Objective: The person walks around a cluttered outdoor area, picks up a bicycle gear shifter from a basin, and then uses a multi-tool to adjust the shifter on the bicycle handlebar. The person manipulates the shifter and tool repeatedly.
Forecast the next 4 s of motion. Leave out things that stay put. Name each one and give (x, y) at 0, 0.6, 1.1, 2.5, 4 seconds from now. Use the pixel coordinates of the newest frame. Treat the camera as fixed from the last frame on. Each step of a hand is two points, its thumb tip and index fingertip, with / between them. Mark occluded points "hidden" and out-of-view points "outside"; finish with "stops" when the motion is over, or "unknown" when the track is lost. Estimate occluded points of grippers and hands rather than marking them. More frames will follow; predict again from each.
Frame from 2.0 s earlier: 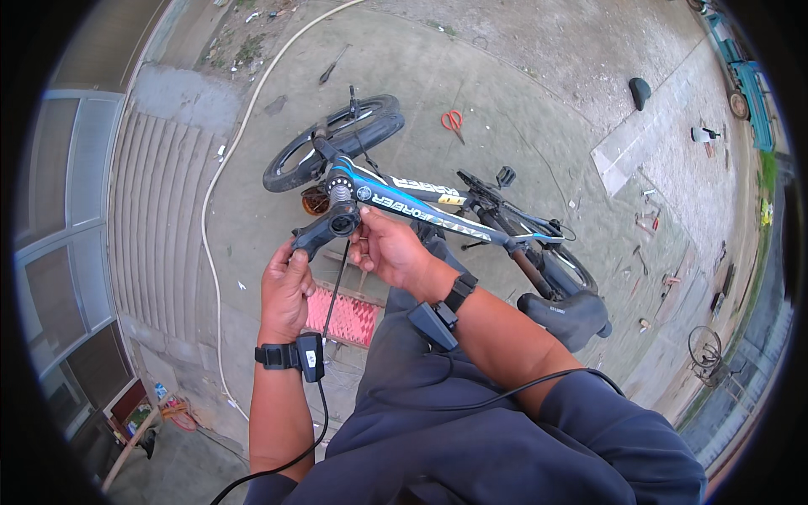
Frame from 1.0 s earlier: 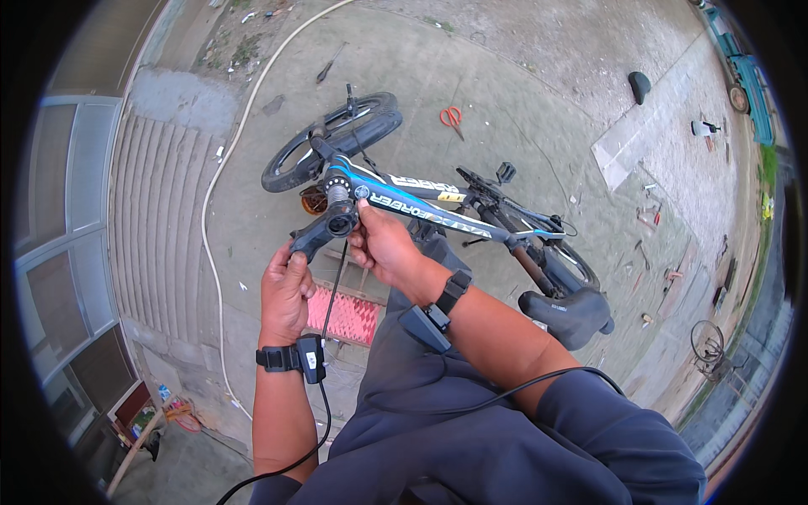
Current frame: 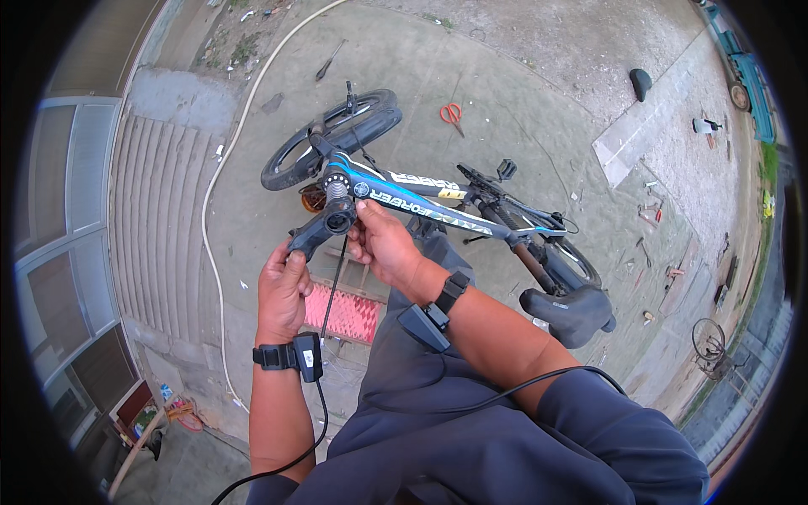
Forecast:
left hand: (297, 249)/(300, 243) (297, 258)/(299, 245) (292, 297)/(300, 284) (469, 404)/(468, 395) (512, 409)/(510, 402)
right hand: (359, 202)/(351, 216) (370, 208)/(363, 231) (447, 235)/(431, 255) (467, 425)/(464, 416) (417, 435)/(415, 431)

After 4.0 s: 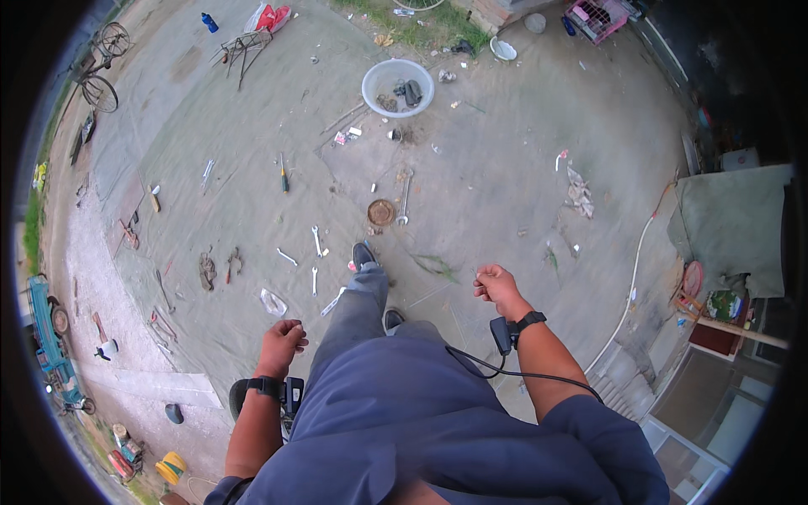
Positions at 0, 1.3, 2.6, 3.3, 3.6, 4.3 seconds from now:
left hand: (299, 328)/(301, 326) (366, 182)/(365, 189) (487, 297)/(482, 296) (540, 282)/(534, 282) stops
right hand: (477, 275)/(476, 274) (531, 119)/(531, 120) (501, 81)/(495, 83) (477, 70)/(474, 73) (481, 67)/(477, 71) (501, 69)/(497, 72)

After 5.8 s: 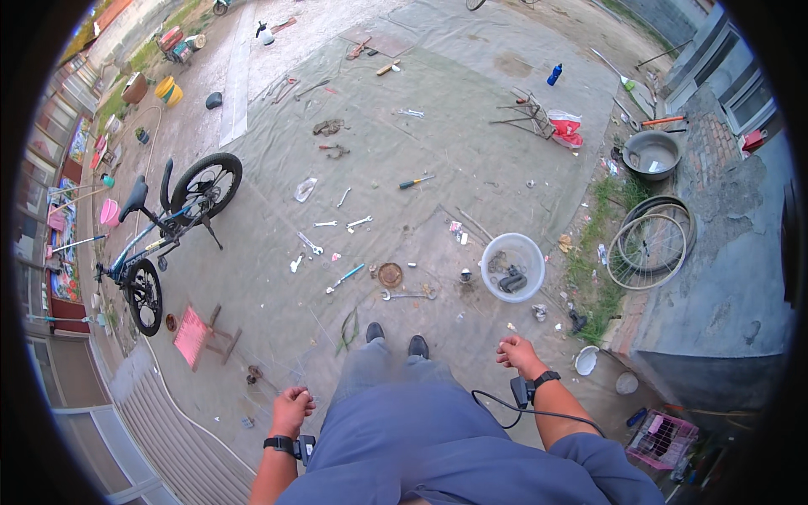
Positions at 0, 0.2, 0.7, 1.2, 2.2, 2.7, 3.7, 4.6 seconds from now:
left hand: (305, 393)/(307, 391) (303, 392)/(305, 390) (274, 302)/(277, 303) (279, 204)/(281, 209) (318, 50)/(319, 56) (337, 40)/(338, 45) (356, 78)/(357, 81) (344, 66)/(345, 72)
right hand: (501, 343)/(500, 343) (496, 336)/(495, 336) (464, 248)/(465, 250) (460, 171)/(462, 177) (443, 43)/(445, 48) (423, 20)/(425, 23) (380, 51)/(376, 51) (369, 46)/(366, 48)

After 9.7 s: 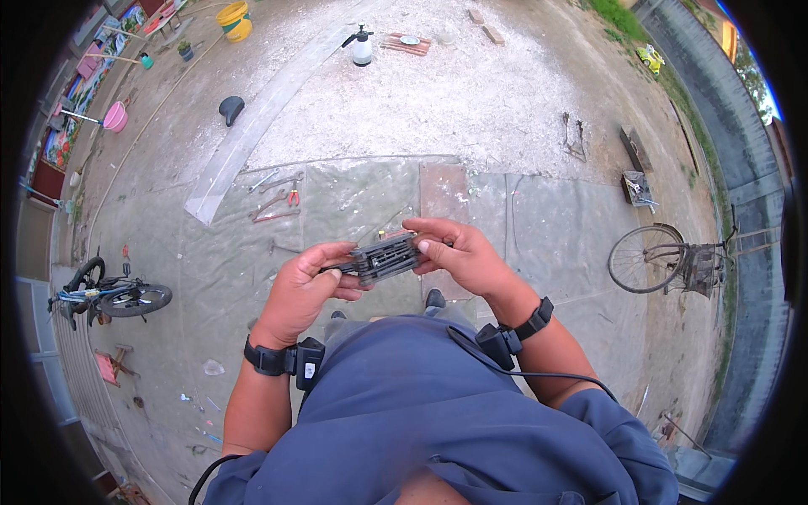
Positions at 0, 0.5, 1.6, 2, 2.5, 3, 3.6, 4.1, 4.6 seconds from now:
black folding multi-tool: (385, 258) (384, 258) (387, 249) (389, 247) (383, 256) (397, 253) (396, 255) (392, 260) (380, 288)
left hand: (336, 272)/(352, 245) (335, 273)/(351, 246) (341, 269)/(354, 241) (344, 270)/(356, 240) (338, 270)/(351, 241) (377, 272)/(382, 257) (372, 276)/(358, 271) (361, 273)/(366, 244) (366, 317)/(362, 282)
right hand: (420, 244)/(405, 223) (418, 242)/(401, 229) (396, 259)/(400, 220) (412, 240)/(406, 212) (407, 279)/(396, 227) (410, 279)/(405, 228) (415, 274)/(403, 231) (411, 276)/(397, 232) (407, 296)/(384, 264)

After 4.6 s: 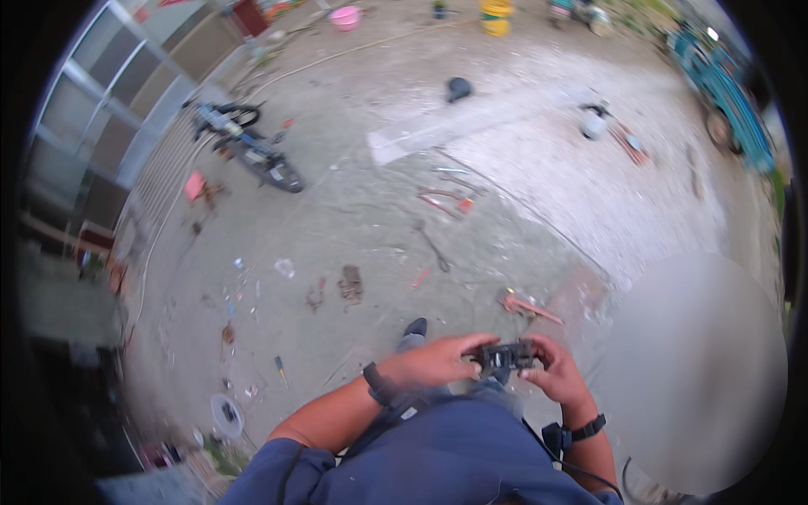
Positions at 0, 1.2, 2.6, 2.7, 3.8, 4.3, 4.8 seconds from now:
black folding multi-tool: (505, 356) (239, 189) (251, 51) (250, 50) (203, 82) (194, 96) (195, 97)
left hand: (478, 370)/(494, 340) (244, 198)/(239, 190) (254, 50)/(249, 57) (253, 49)/(248, 56) (210, 80)/(205, 87) (211, 95)/(210, 103) (214, 99)/(213, 106)
right hand: (517, 378)/(521, 340) (240, 178)/(238, 163) (253, 46)/(251, 49) (253, 44)/(250, 47) (204, 80)/(202, 85) (198, 93)/(192, 97) (199, 94)/(193, 99)

